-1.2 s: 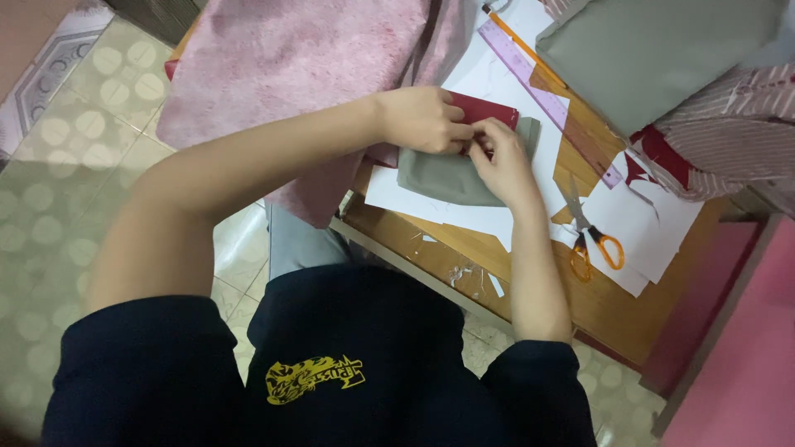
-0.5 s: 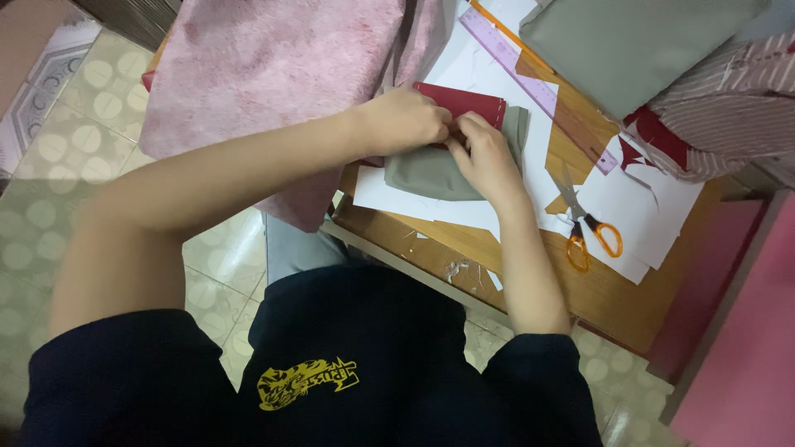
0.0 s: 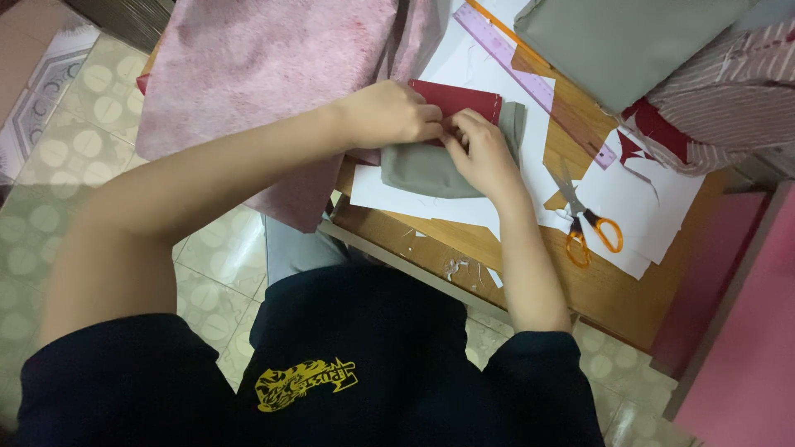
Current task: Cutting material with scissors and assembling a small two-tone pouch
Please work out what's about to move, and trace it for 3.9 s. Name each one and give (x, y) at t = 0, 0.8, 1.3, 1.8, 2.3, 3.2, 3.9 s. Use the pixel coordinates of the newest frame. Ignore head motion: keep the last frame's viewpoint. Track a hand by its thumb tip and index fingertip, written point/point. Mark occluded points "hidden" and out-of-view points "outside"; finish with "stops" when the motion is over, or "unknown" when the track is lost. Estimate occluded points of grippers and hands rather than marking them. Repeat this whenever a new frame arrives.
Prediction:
left hand: (426, 124)/(428, 127) (432, 126)/(423, 129) (432, 131)/(418, 133) (426, 140)/(426, 142) (425, 142)/(424, 142) (417, 136)/(423, 137) (430, 132)/(425, 138)

